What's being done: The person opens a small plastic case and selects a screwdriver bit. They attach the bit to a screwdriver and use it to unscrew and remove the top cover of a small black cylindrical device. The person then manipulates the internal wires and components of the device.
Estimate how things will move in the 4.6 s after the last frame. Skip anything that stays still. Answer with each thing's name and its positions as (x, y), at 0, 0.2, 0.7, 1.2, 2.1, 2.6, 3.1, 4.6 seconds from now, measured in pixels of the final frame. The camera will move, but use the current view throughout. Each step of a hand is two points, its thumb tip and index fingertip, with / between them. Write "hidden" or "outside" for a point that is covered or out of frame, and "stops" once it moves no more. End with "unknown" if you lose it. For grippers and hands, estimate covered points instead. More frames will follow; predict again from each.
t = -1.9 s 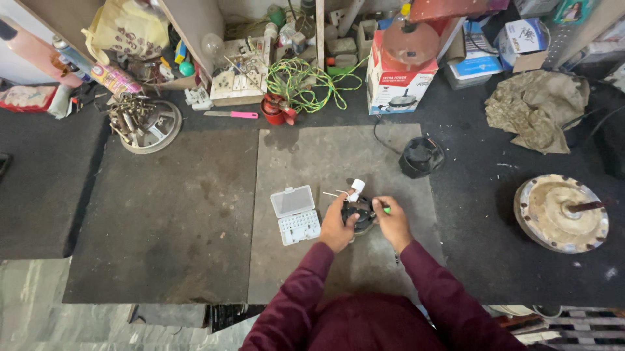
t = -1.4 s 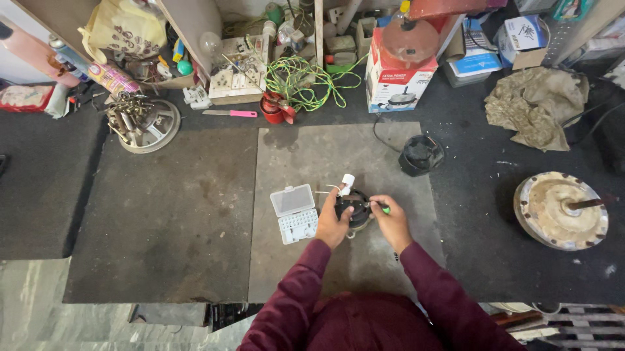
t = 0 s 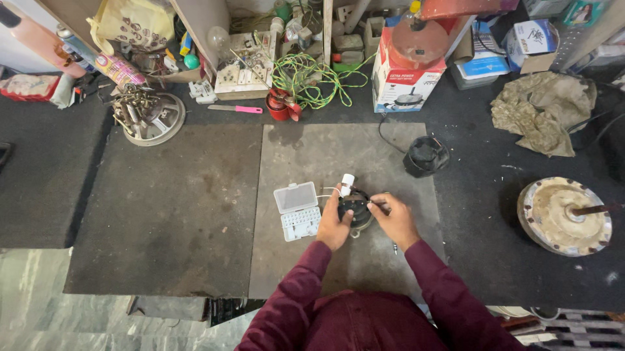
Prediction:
left hand: (350, 214)/(336, 185) (351, 214)/(338, 185) (354, 215)/(341, 185) (352, 215)/(340, 185) (352, 214)/(339, 184) (352, 212)/(340, 182) (352, 213)/(339, 182) (361, 220)/(352, 197)

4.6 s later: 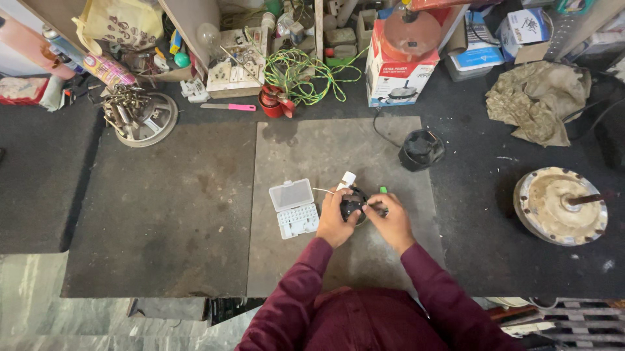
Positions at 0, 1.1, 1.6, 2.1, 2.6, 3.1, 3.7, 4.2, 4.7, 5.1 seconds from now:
left hand: (358, 215)/(349, 192) (363, 215)/(329, 180) (364, 221)/(325, 183) (364, 224)/(325, 189) (366, 225)/(337, 187) (363, 227)/(336, 190) stops

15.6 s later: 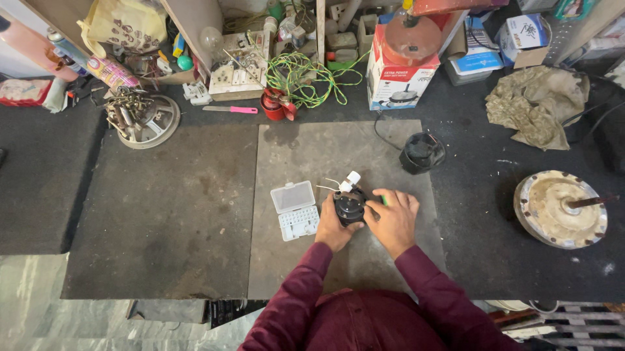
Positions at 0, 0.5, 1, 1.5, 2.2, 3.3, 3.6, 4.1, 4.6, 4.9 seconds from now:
right hand: (367, 210)/(369, 205) (367, 213)/(368, 208) (367, 213)/(367, 208) (371, 212)/(376, 207) (373, 208)/(375, 201) (367, 209)/(372, 205) (369, 207)/(369, 204) (371, 207)/(377, 191) (370, 210)/(373, 193) (368, 207)/(372, 196)

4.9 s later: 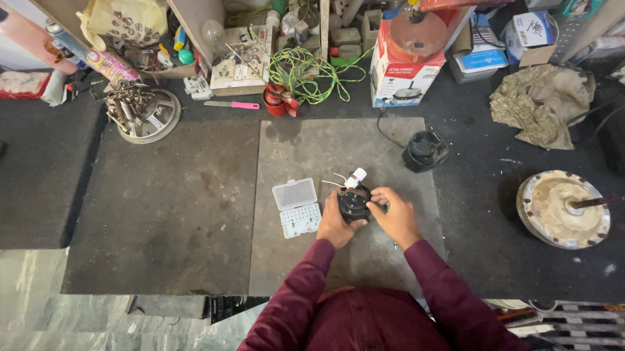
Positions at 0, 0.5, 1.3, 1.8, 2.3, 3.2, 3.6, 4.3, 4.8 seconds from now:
right hand: (369, 205)/(373, 194) (372, 204)/(373, 195) (371, 203)/(372, 198) (372, 205)/(371, 196) (370, 205)/(372, 199) (375, 206)/(377, 198) (376, 203)/(381, 192) (370, 205)/(373, 189) (369, 206)/(371, 181)

